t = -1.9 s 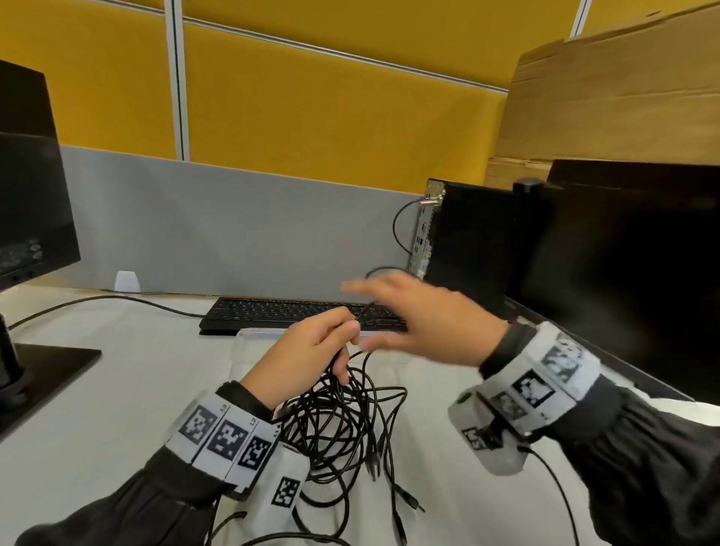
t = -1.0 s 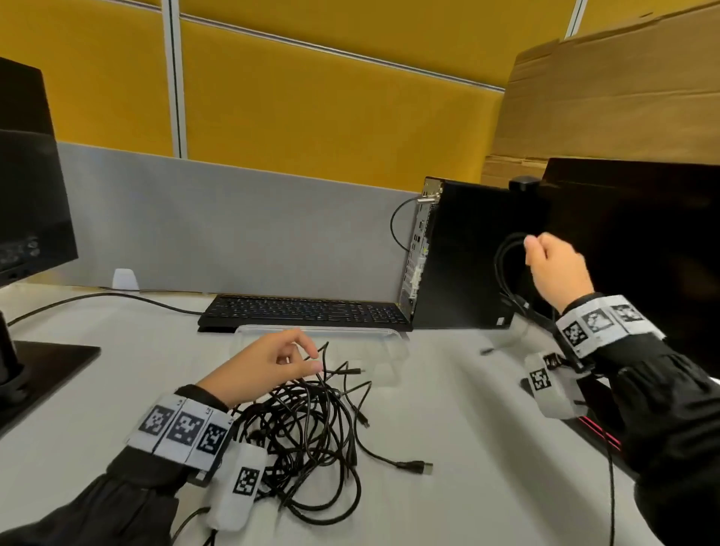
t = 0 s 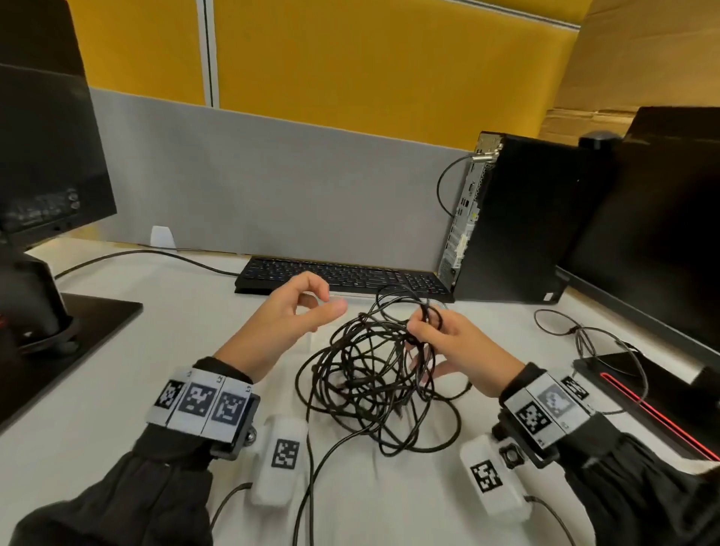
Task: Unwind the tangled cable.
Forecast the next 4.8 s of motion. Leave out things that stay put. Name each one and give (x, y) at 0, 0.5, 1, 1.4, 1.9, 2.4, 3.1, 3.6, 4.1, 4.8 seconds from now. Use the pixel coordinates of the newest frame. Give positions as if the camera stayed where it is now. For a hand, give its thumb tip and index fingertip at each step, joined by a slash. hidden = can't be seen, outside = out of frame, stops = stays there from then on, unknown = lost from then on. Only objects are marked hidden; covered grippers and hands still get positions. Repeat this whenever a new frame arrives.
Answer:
tangled bundle of black cables: (371, 371) (440, 332) (460, 344) (477, 376) (464, 389) (433, 383) (362, 341) (344, 344) (349, 356) (343, 360)
thin black cable: hidden hidden hidden hidden hidden hidden (523, 336) (484, 399) (538, 324) (464, 342)
left hand: (350, 306)/(333, 302) (395, 354)/(383, 347) (289, 265)/(278, 287) (241, 243)/(260, 252) (253, 246)/(263, 268) (438, 372)/(438, 287) (391, 336)/(384, 272) (367, 328)/(374, 282) (357, 311)/(354, 253) (336, 299)/(329, 244)
right hand: (405, 319)/(406, 329) (486, 289)/(480, 294) (529, 272)/(513, 287) (504, 329)/(506, 334) (435, 349)/(424, 331) (462, 334)/(454, 332) (522, 292)/(528, 297) (407, 321)/(409, 344) (559, 272)/(562, 299) (482, 278)/(471, 290)

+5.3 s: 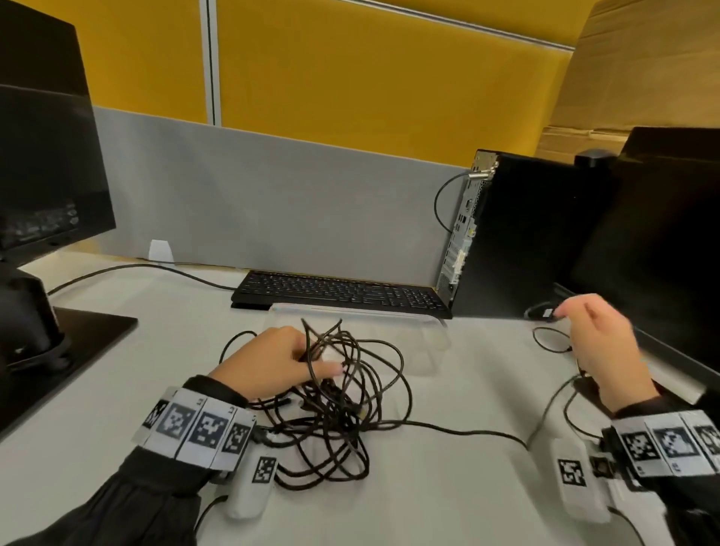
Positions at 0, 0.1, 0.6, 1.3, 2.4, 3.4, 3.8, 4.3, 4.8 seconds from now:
tangled bundle of black cables: (332, 403) (331, 397) (324, 387) (311, 380) (305, 373) (310, 361) (315, 353) (311, 330) (318, 363)
thin black cable: (551, 400) (535, 425) (449, 414) (508, 356) (519, 383) (508, 401) (528, 359) stops
left hand: (345, 365)/(313, 374) (340, 345)/(304, 369) (315, 312)/(292, 346) (290, 305)/(267, 339) (278, 298)/(270, 331) (266, 287)/(276, 311) (244, 283)/(260, 304) (227, 268)/(229, 320) (246, 269)/(245, 337)
right hand: (568, 309)/(553, 313) (539, 346)/(527, 354) (331, 490)/(348, 509) (521, 299)/(509, 311) (332, 409)/(345, 379) (486, 373)/(488, 335) (390, 394)/(381, 364) (431, 315)/(422, 340) (371, 384)/(364, 403)

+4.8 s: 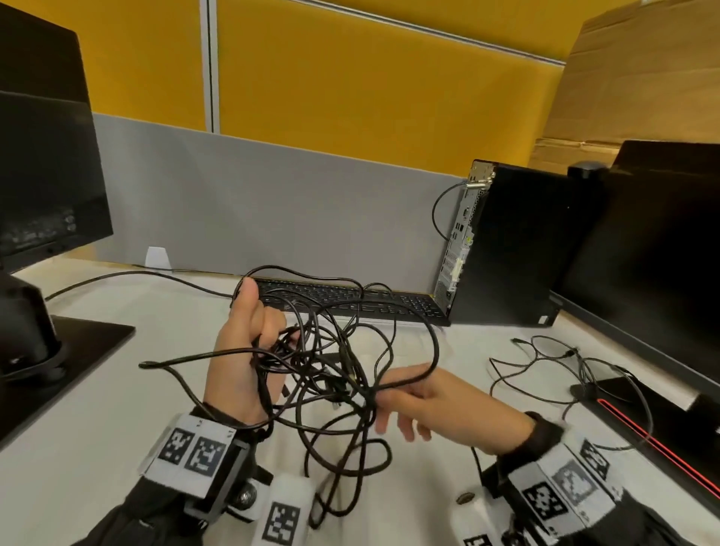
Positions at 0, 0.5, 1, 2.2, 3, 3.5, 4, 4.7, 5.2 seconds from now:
tangled bundle of black cables: (324, 371) (382, 350) (381, 378) (347, 390) (352, 398) (323, 392) (324, 392) (325, 387) (322, 368)
thin black USB cable: hidden hidden hidden (494, 319) (440, 399) (512, 381) (493, 465) (451, 349) (449, 344)
left hand: (253, 278)/(253, 346) (272, 317)/(279, 317) (393, 399)/(392, 357) (325, 330)/(322, 365) (331, 336)/(332, 362) (311, 328)/(314, 347) (312, 328)/(314, 347) (307, 313)/(305, 343) (271, 291)/(266, 328)
right hand: (376, 392)/(370, 412) (443, 335)/(427, 337) (405, 342)/(395, 351) (519, 300)/(521, 327) (404, 352)/(394, 364) (506, 287)/(512, 302) (493, 470)/(492, 449) (446, 328)/(438, 309) (427, 318)/(417, 354)

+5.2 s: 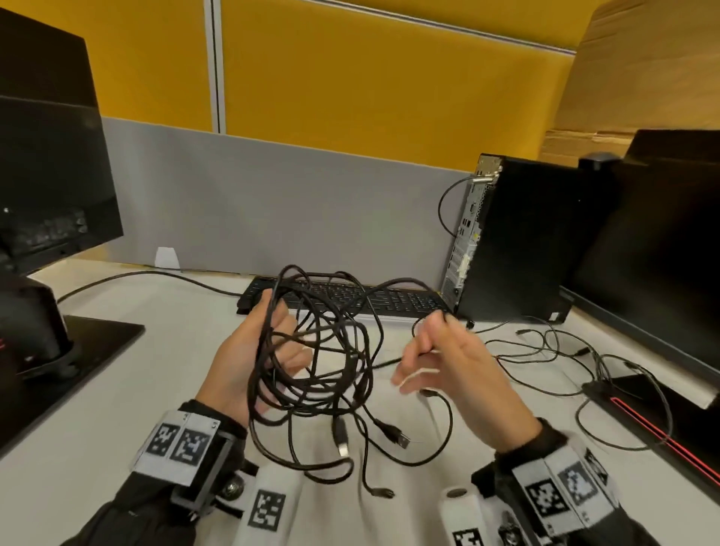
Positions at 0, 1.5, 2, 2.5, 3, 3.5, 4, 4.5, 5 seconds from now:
tangled bundle of black cables: (324, 366) (298, 376) (312, 369) (318, 366) (322, 347) (325, 363) (316, 366) (282, 370) (259, 366)
left hand: (273, 289)/(268, 325) (278, 366)/(292, 341) (320, 380)/(317, 358) (352, 336)/(335, 343) (321, 310)/(286, 335) (276, 301)/(269, 355) (287, 292)/(284, 335) (295, 308)/(262, 326) (254, 296)/(255, 310)
right hand: (430, 315)/(420, 351) (321, 398)/(325, 415) (335, 374)/(321, 361) (364, 375)/(363, 378) (450, 315)/(430, 336) (361, 319)/(351, 326) (385, 295)/(374, 322) (464, 296)/(484, 302) (537, 268)/(555, 291)

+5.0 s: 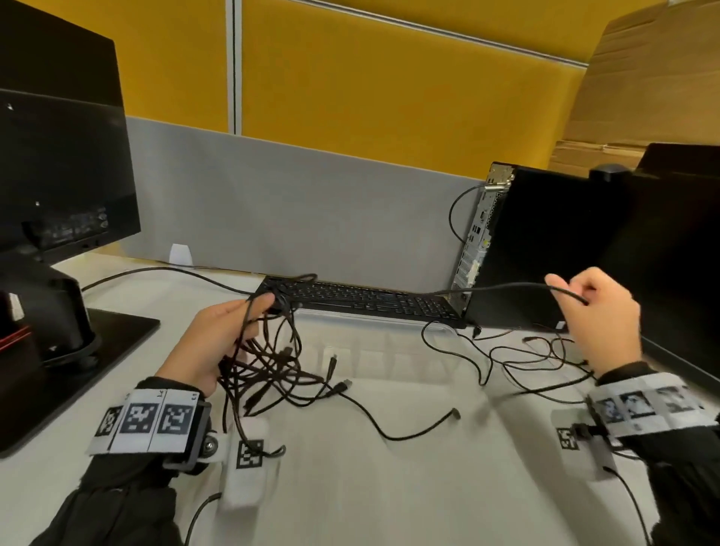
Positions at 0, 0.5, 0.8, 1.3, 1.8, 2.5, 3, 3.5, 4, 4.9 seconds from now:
tangled bundle of black cables: (276, 362) (325, 359) (336, 354) (334, 366) (342, 376) (340, 419) (341, 390) (359, 438) (340, 426) (345, 431)
left hand: (273, 294)/(274, 308) (329, 311)/(351, 302) (328, 314)/(362, 309) (327, 309)/(342, 320) (337, 309)/(333, 334) (352, 314)/(359, 282) (358, 339)/(362, 352) (365, 326)/(377, 345) (351, 334)/(341, 366) (338, 426)/(352, 401)
right hand: (549, 276)/(566, 298) (406, 357)/(401, 305) (404, 308)/(386, 313) (385, 300)/(386, 306) (393, 328)/(380, 313) (334, 362)/(334, 376) (599, 182)/(585, 195) (412, 326)/(391, 279) (644, 165)/(603, 185) (353, 542)/(346, 522)

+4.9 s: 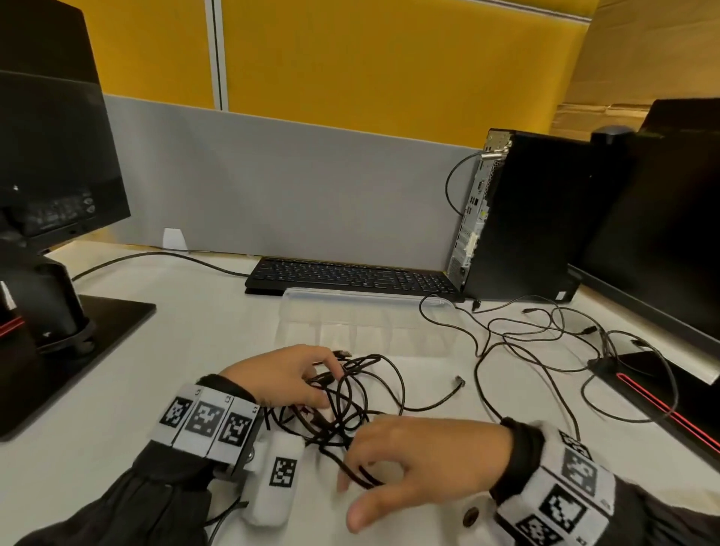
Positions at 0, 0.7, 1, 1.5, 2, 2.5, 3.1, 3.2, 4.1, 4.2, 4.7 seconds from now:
tangled bundle of black cables: (343, 405) (332, 349) (325, 345) (351, 382) (341, 374) (324, 355) (327, 334) (328, 334) (314, 374) (316, 392) (318, 389)
left hand: (335, 401)/(349, 376) (301, 307)/(305, 312) (287, 295)/(296, 300) (374, 371)/(387, 349) (349, 307)/(327, 338) (302, 272)/(298, 299) (291, 262)/(310, 288) (293, 260)/(312, 287) (326, 270)/(320, 314) (360, 337)/(333, 355) (342, 322)/(335, 345)
right hand: (350, 509)/(345, 491) (540, 217)/(550, 265) (568, 202)/(563, 237) (401, 262)/(380, 271) (523, 201)/(522, 219) (412, 306)/(394, 329) (406, 300)/(389, 305) (409, 292)/(391, 284) (350, 273)/(348, 276) (293, 314)/(281, 298) (592, 64)/(546, 95)

